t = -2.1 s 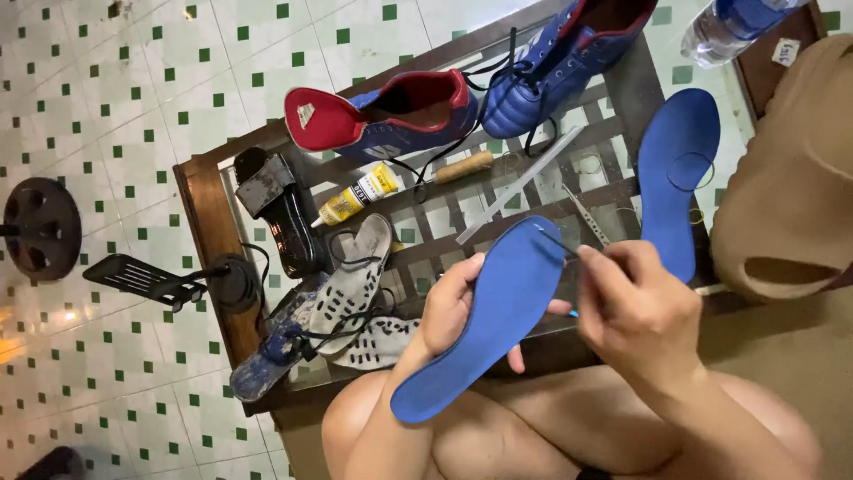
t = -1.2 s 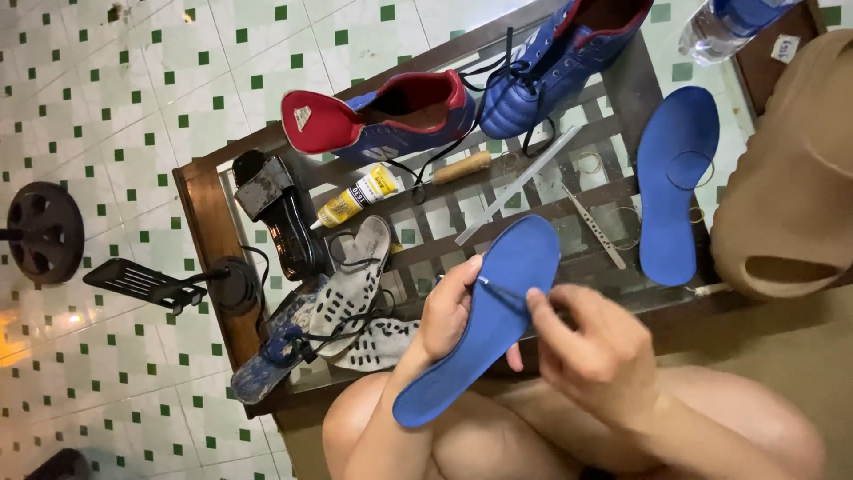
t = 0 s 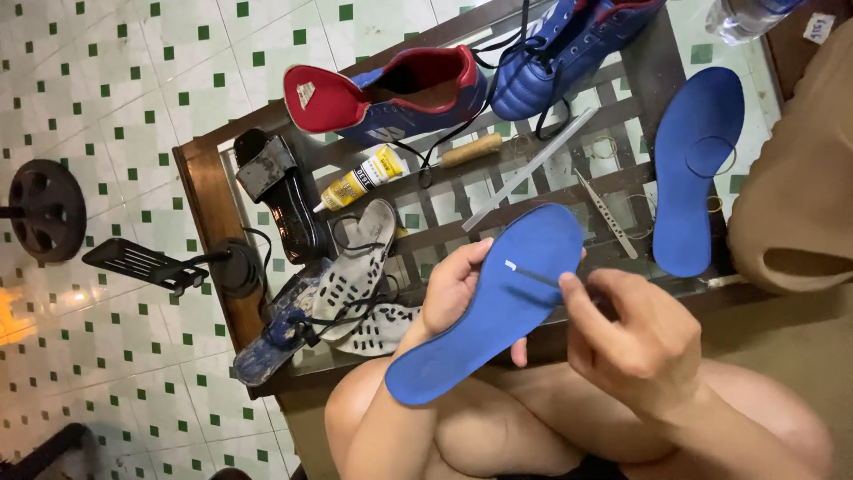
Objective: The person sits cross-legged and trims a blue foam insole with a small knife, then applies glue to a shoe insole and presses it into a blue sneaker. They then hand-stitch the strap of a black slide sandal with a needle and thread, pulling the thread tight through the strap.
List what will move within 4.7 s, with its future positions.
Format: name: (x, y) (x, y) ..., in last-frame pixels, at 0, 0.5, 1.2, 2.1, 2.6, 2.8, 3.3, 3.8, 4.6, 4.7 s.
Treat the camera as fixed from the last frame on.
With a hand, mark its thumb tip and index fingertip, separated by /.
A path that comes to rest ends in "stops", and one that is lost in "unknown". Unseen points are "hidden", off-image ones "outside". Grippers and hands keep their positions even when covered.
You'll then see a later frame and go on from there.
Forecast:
small trimming knife with pale wooden handle: (549, 281) (540, 275) (536, 277) (530, 284) (541, 268) (530, 281) (526, 291) (549, 261) (545, 269) (532, 283)
right hand: (587, 300)/(566, 278) (573, 291)/(558, 268) (573, 290)/(552, 270) (562, 299)/(546, 278) (578, 288)/(557, 261) (564, 291)/(546, 274) (557, 307)/(539, 286) (581, 281)/(564, 251) (580, 283)/(562, 258) (562, 296)/(549, 278)

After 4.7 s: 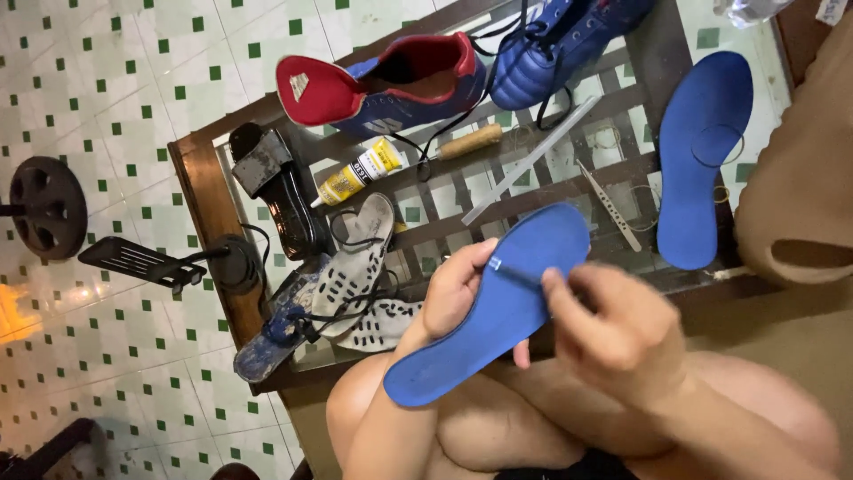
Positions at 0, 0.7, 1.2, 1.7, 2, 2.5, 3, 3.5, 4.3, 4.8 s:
blue foam insole: (497, 309) (525, 319) (528, 322) (519, 329) (517, 330) (518, 328) (514, 327) (519, 325) (520, 323) (538, 301)
small trimming knife with pale wooden handle: (533, 281) (596, 238) (576, 264) (542, 281) (537, 285) (546, 270) (532, 284) (541, 275) (536, 280) (551, 270)
left hand: (490, 245)/(534, 269) (520, 275)/(559, 266) (519, 291)/(519, 273) (512, 295)/(520, 286) (511, 296)/(518, 285) (511, 293)/(519, 285) (509, 292)/(519, 285) (511, 293)/(522, 283) (512, 291)/(519, 283) (529, 325)/(542, 250)
right hand: (564, 294)/(551, 276) (613, 251)/(600, 253) (627, 297)/(590, 254) (593, 304)/(554, 267) (583, 298)/(550, 273) (583, 286)/(557, 257) (570, 296)/(547, 275) (580, 290)/(554, 264) (564, 287)/(548, 272) (579, 287)/(564, 256)

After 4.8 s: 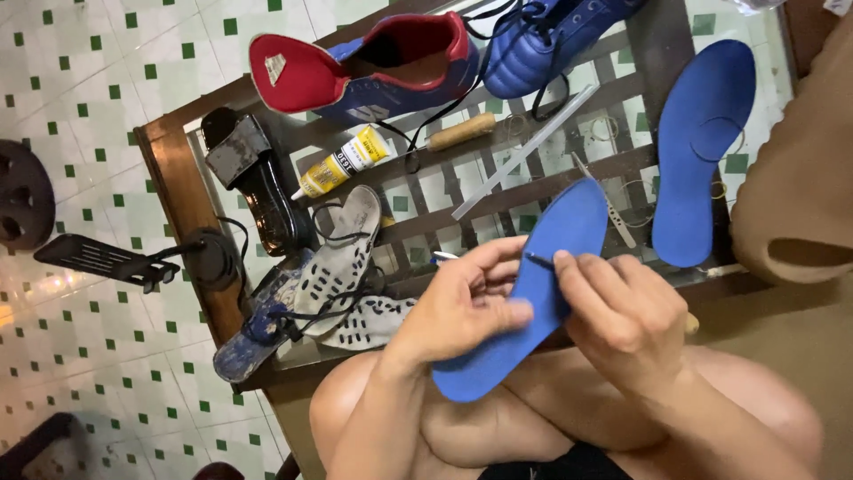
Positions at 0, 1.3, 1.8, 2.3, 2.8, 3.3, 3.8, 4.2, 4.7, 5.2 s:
blue foam insole: (533, 296) (541, 293) (546, 290) (549, 287) (543, 287) (550, 287) (543, 286) (546, 285) (546, 286) (555, 292)
small trimming knife with pale wooden handle: (546, 264) (556, 266) (571, 241) (571, 248) (557, 262) (574, 237) (557, 271) (567, 246) (562, 254) (634, 181)
left hand: (524, 321)/(537, 242) (518, 331)/(546, 236) (521, 330)/(546, 233) (523, 329)/(551, 231) (519, 324)/(541, 230) (537, 329)/(550, 223) (532, 322)/(545, 221) (533, 320)/(546, 219) (536, 323)/(545, 216) (541, 326)/(553, 220)
right hand: (575, 281)/(560, 250) (588, 272)/(572, 253) (605, 252)/(586, 230) (604, 248)/(588, 235) (584, 253)/(577, 251) (617, 246)/(588, 232) (595, 268)/(575, 265) (604, 256)/(586, 244) (597, 266)/(576, 253) (675, 195)/(640, 182)

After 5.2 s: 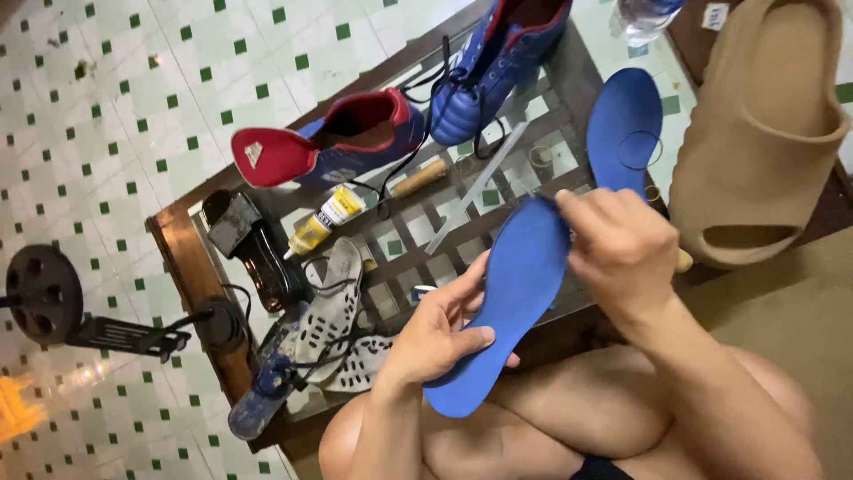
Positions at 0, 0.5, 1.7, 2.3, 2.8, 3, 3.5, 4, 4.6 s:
blue foam insole: (507, 307) (494, 328) (486, 337) (481, 336) (478, 333) (471, 336) stops
small trimming knife with pale wooden handle: (553, 203) (508, 262) (496, 260) (492, 276) (494, 278) (477, 307) (477, 314) (479, 302) (473, 315)
left hand: (498, 338)/(496, 244) (464, 288)/(506, 249) (426, 282)/(498, 243) (414, 282)/(487, 240) (411, 275)/(489, 249) (415, 264)/(498, 261) (454, 269)/(505, 285) stops
right hand: (588, 209)/(557, 202) (518, 259)/(510, 267) (523, 293)/(506, 248) (517, 294)/(504, 265) (508, 296)/(504, 266) (492, 343)/(483, 300) (499, 346)/(483, 306) (484, 347)/(486, 298) (492, 347)/(480, 310)

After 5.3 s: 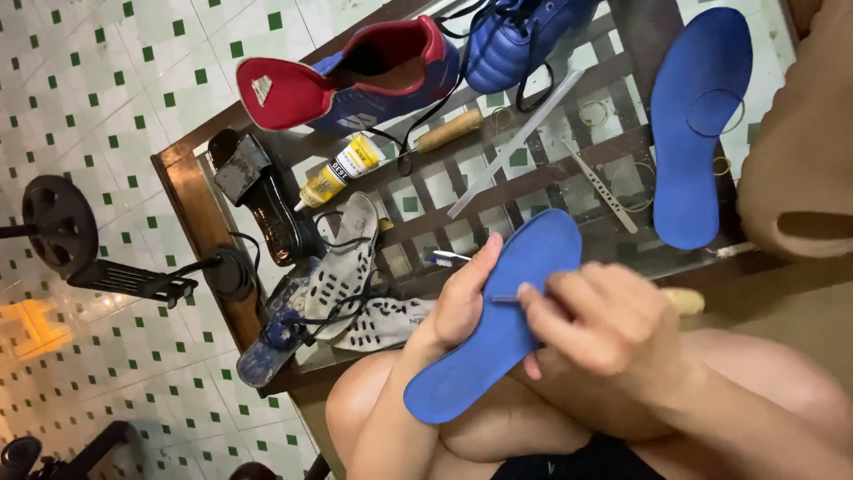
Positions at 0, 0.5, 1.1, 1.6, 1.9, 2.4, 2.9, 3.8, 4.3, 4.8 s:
blue foam insole: (500, 320) (499, 319) (502, 315) (508, 313) (510, 313) (511, 315) (519, 314) (507, 318) (493, 308) (489, 306)
small trimming knife with pale wooden handle: (513, 300) (514, 300) (527, 276) (541, 244) (544, 235) (531, 266) (542, 258) (616, 186) (615, 207) (608, 251)
left hand: (487, 242)/(542, 263) (484, 243)/(529, 267) (482, 237)/(548, 248) (483, 234)/(553, 261) (482, 235)/(550, 267) (476, 252)/(547, 281) (488, 240)/(558, 294) (467, 237)/(559, 249) (444, 218)/(539, 221) (446, 217)/(539, 223)
right hand: (518, 315)/(531, 291) (522, 332)/(524, 297) (545, 269)/(545, 271) (568, 237)/(562, 237) (570, 237)/(562, 226) (561, 288)/(544, 259) (581, 275)/(557, 254) (646, 192)/(634, 173) (629, 226)/(616, 199) (607, 203)/(586, 184)

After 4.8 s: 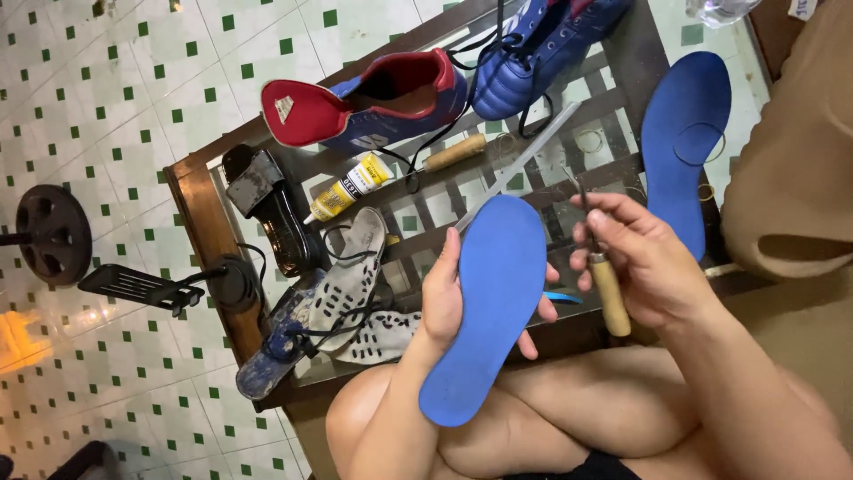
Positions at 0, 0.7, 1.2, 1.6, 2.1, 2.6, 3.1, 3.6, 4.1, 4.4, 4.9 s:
blue foam insole: (489, 311) (497, 316) (442, 287) (442, 299) (448, 304) (462, 311) (468, 307) (465, 302) (471, 306) (468, 301) (461, 303)
small trimming knife with pale wooden handle: (598, 263) (554, 269) (553, 252) (549, 279) stops
white and blue toothbrush: (553, 296) (553, 296) (553, 296) (498, 288) (560, 256) (541, 230) (518, 263) (516, 279) (522, 258) (523, 315) (540, 253)
left hand: (451, 226)/(536, 235) (466, 234)/(545, 250) (378, 217)/(460, 216) (378, 219)/(472, 228) (400, 223)/(483, 222) (429, 226)/(502, 230) (419, 231)/(502, 241) (414, 222)/(493, 226) (444, 234)/(506, 227) (440, 226)/(508, 236) (435, 226)/(504, 230)
right hand: (597, 218)/(579, 200) (602, 277)/(555, 263) (555, 252)/(551, 250) (513, 292)/(518, 276) (591, 279)/(590, 260) (560, 247)/(563, 246) (536, 272)/(540, 276) (539, 282)/(540, 297) (554, 259)/(548, 284) (548, 300)/(563, 321) (588, 264)/(565, 261)

